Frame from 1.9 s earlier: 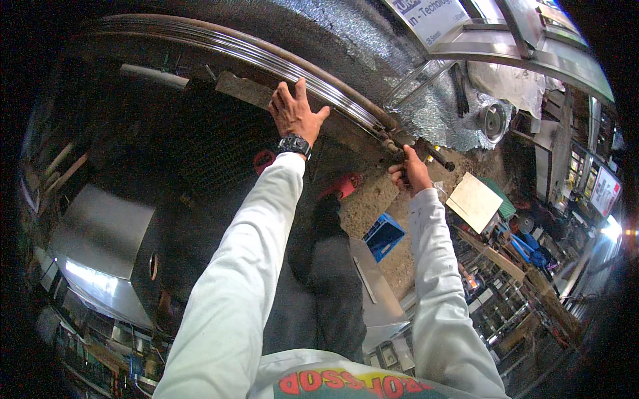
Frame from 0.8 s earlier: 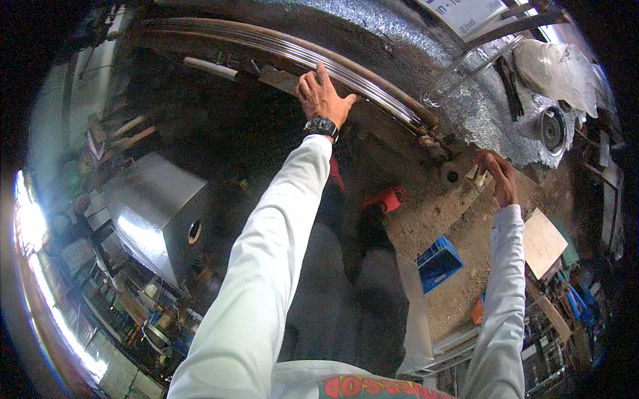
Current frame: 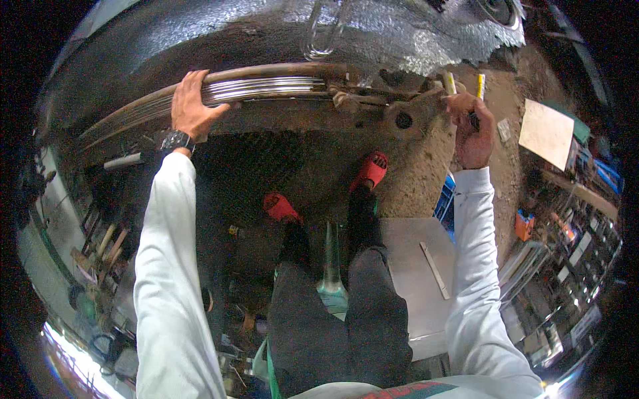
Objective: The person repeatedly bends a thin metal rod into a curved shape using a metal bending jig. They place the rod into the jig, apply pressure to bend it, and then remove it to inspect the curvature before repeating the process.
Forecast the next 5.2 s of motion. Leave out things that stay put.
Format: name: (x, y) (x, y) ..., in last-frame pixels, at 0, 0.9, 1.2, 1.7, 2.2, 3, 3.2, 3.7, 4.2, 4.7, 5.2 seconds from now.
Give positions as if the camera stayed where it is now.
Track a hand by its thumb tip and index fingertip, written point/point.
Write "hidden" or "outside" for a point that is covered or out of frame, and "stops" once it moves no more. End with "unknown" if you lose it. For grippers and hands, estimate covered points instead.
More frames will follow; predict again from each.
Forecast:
thin steel rod: (393, 114) (309, 124) (332, 103) (306, 117) (277, 129) (275, 111) (268, 112) (271, 110) (288, 128) (292, 132) (294, 127)
bending jig crank lever: (424, 102) (421, 145) (419, 142) (415, 145) (408, 142) (395, 142) (389, 141) (386, 140) (411, 147) (414, 146) (432, 97)
left hand: (223, 101)/(205, 69) (262, 84)/(221, 51) (264, 88)/(220, 58) (213, 116)/(179, 131) (226, 134)/(226, 135) (205, 125)/(205, 130) (211, 120)/(209, 128) (215, 114)/(210, 124) (217, 120)/(210, 129) (226, 142)/(227, 145) (224, 132)/(226, 135)
right hand: (476, 101)/(455, 102) (460, 165)/(443, 170) (458, 168)/(440, 169) (448, 174)/(427, 170) (438, 174)/(413, 172) (400, 162)/(388, 170) (398, 158)/(382, 166) (397, 158)/(378, 166) (424, 165)/(414, 182) (440, 160)/(429, 175) (457, 80)/(452, 87)

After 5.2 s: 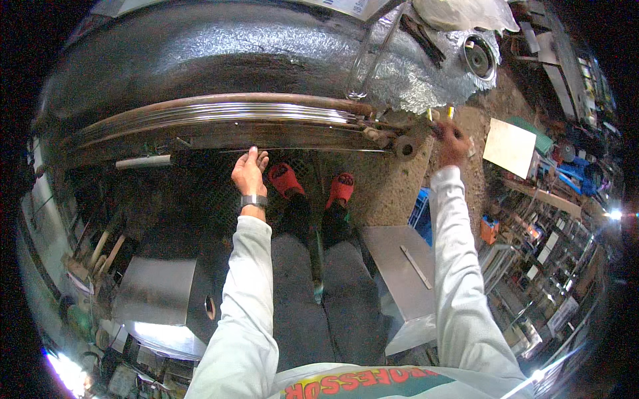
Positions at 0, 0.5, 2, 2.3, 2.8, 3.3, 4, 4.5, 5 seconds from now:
thin steel rod: (310, 150) (302, 149) (303, 152) (287, 154) (277, 160) (306, 156) (419, 154) (484, 156) (556, 203)
bending jig crank lever: (419, 133) (416, 123) (409, 156) (409, 156) (402, 169) (427, 128) (406, 130) stops
left hand: (251, 148)/(250, 151) (255, 149)/(255, 151) (242, 153)/(244, 154) (235, 156)/(237, 155) (226, 157)/(229, 160) (255, 147)/(256, 150) (338, 165)/(338, 172) (464, 181)/(477, 153) (517, 216)/(522, 199)
right hand: (440, 122)/(435, 127) (389, 131)/(406, 122) (384, 150)/(398, 146) (357, 148)/(373, 135) (400, 188)/(390, 211) (435, 140)/(421, 125) (434, 161)/(432, 150) (495, 184)/(500, 168) (563, 230)/(566, 224)

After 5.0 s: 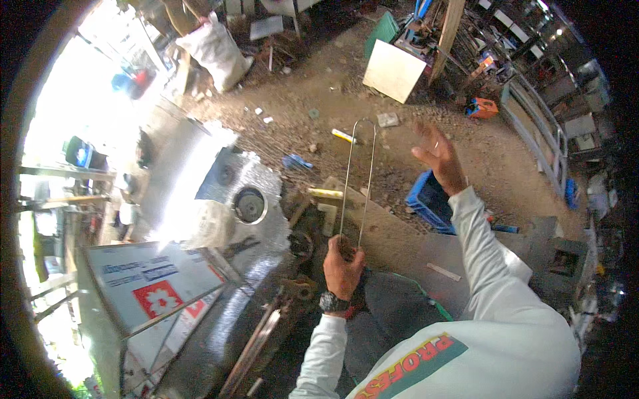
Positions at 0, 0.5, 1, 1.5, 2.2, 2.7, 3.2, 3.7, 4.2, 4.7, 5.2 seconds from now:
thin steel rod: (357, 188) (373, 351) outside (298, 369) (248, 284) (222, 274) (240, 286) stops
thin steel rod: hidden hidden hidden hidden hidden hidden hidden hidden (256, 346) (263, 362) (341, 307)
left hand: (360, 248)/(345, 237) (358, 351)/(344, 337) (349, 384)/(342, 376) (309, 372)/(289, 363) (321, 360)/(302, 359) (355, 375)/(346, 374) (357, 393)/(356, 391) (368, 386)/(368, 383) (359, 392)/(359, 390) (316, 384)/(314, 380) (298, 346)/(302, 341)
right hand: (413, 149)/(417, 123) (406, 198)/(372, 239) (380, 283)/(367, 313) (296, 309)/(276, 273) (275, 300)/(289, 289) (238, 289)/(254, 268) (272, 331)/(270, 326) (267, 319)/(265, 317) (264, 330)/(266, 328) (276, 350)/(275, 346) (370, 271)/(369, 263)

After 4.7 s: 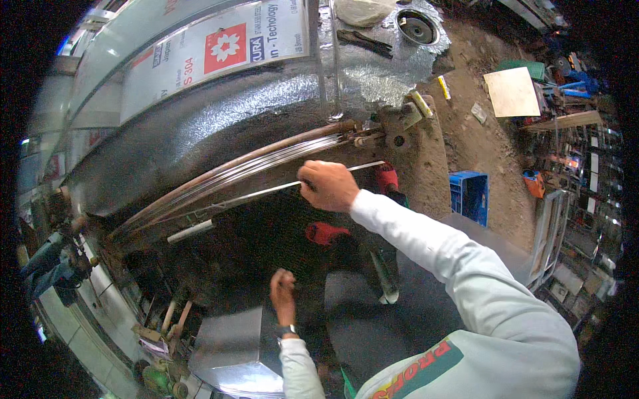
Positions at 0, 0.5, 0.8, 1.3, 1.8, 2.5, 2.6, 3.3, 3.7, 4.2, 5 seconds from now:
thin steel rod: (265, 192) (420, 195) (489, 162) (461, 136) (450, 133) (455, 128) (458, 129) (456, 133) (460, 141) (455, 132) (452, 151)
left hand: (287, 279)/(283, 271) (348, 200)/(355, 198) (462, 157)/(464, 160) (429, 134)/(433, 137) (418, 152)/(424, 153) (389, 153)/(389, 161) (388, 153)/(389, 162) (385, 156)/(381, 162) (382, 160)/(370, 161) (375, 166)/(368, 166) (372, 174)/(366, 170)
right hand: (304, 186)/(308, 179) (485, 182)/(483, 176) (512, 157)/(511, 157) (489, 135)/(489, 135) (485, 123)/(487, 123) (478, 123)/(480, 123) (478, 125)/(480, 126) (473, 126)/(475, 127) (472, 137)/(474, 138) (468, 130)/(470, 129) (468, 142)/(470, 147)

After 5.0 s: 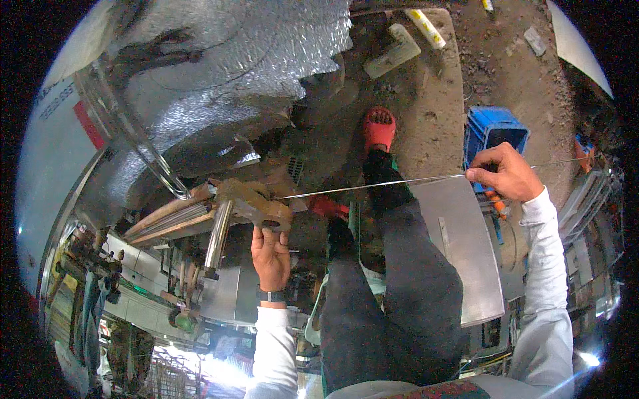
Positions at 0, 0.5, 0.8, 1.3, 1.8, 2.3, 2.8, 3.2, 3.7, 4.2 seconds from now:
thin steel rod: (429, 179) (425, 168) (349, 174) (380, 143) (397, 111) (386, 136) (395, 137) stops
left hand: (266, 230)/(263, 216) (274, 227)/(275, 214) (261, 225)/(262, 217) (235, 199)/(202, 210) (209, 201)/(184, 212) (204, 207)/(178, 219) (185, 219)/(174, 233) (198, 223)/(177, 223) (189, 219)/(171, 220) (196, 220)/(171, 226)
right hand: (469, 174)/(475, 173) (459, 162)/(466, 155) (326, 183)/(337, 166) (405, 141)/(398, 130) (423, 111)/(418, 105) (396, 127)/(394, 117) (410, 124)/(397, 114) (414, 126)/(414, 121) (415, 130)/(416, 122) (412, 125)/(406, 113)

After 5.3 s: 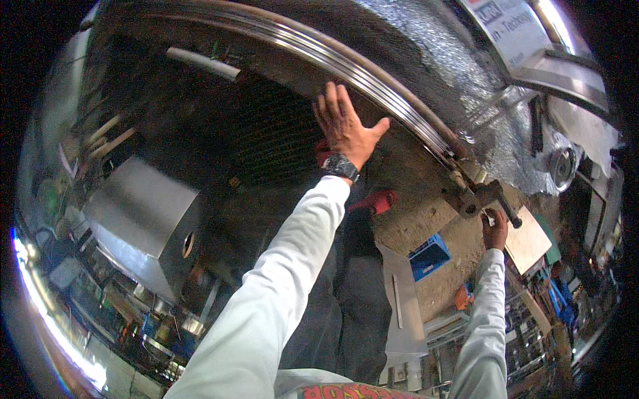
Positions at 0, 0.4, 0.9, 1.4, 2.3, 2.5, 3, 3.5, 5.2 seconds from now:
bending jig crank lever: (490, 193) (490, 193) (490, 193) (490, 193) (490, 193) (490, 193) (490, 193) (490, 193) (482, 220)
left hand: (387, 120)/(338, 82) (389, 129)/(329, 84) (388, 131)/(326, 86) (395, 134)/(334, 85) (401, 131)/(339, 83) (401, 131)/(345, 89) (394, 127)/(346, 89) (397, 128)/(346, 88) (350, 101)/(302, 70)
right hand: (485, 214)/(489, 206) (475, 222)/(487, 215) (468, 189)/(456, 208) (465, 186)/(467, 206) (470, 185)/(467, 203) (469, 185)/(473, 196) (463, 190)/(475, 197) (461, 197)/(472, 188) (506, 229)/(491, 229)

